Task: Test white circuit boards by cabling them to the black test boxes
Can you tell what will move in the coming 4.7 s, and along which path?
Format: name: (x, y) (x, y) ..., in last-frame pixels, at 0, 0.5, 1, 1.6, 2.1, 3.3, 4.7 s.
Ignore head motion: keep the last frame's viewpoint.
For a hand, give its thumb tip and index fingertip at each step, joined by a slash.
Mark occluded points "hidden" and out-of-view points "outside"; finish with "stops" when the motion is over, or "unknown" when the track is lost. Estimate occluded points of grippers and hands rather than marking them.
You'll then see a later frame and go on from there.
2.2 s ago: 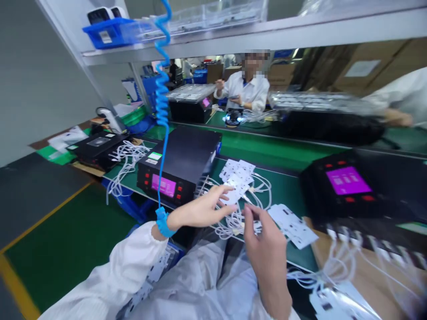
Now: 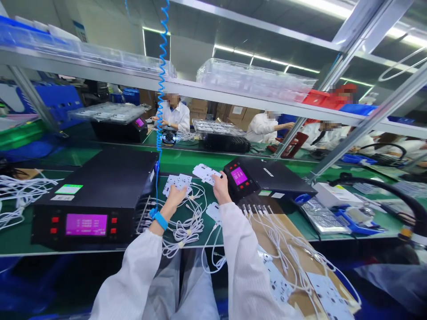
white circuit board stack: (206, 173) (194, 170) (183, 177) (204, 169) (207, 172) (210, 175) (194, 171)
white circuit board: (171, 184) (171, 184) (171, 184) (171, 184) (171, 184) (180, 180) hidden
right hand: (212, 172)/(214, 168) (191, 174)/(192, 168) (188, 177)/(182, 179) (215, 166)/(210, 169) (220, 169)/(213, 172) (212, 175)/(209, 172) (202, 176)/(198, 180)

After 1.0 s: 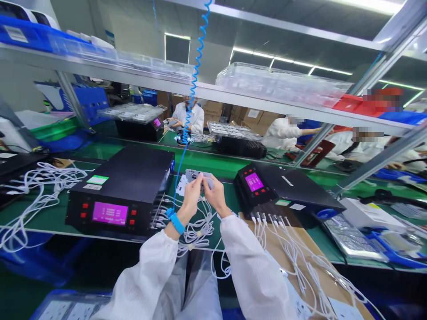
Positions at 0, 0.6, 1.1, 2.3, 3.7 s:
white circuit board stack: (199, 178) (220, 172) (221, 175) (224, 178) (211, 173)
white circuit board: (182, 186) (182, 186) (182, 186) (193, 180) hidden
left hand: (203, 172)/(205, 183) (212, 187)/(210, 191) (220, 190)/(220, 190) (185, 173)/(187, 175) (212, 179)/(199, 188)
right hand: (203, 178)/(197, 180) (230, 170)/(225, 172) (235, 173)/(228, 175) (227, 179)/(224, 175) (217, 178)/(212, 182)

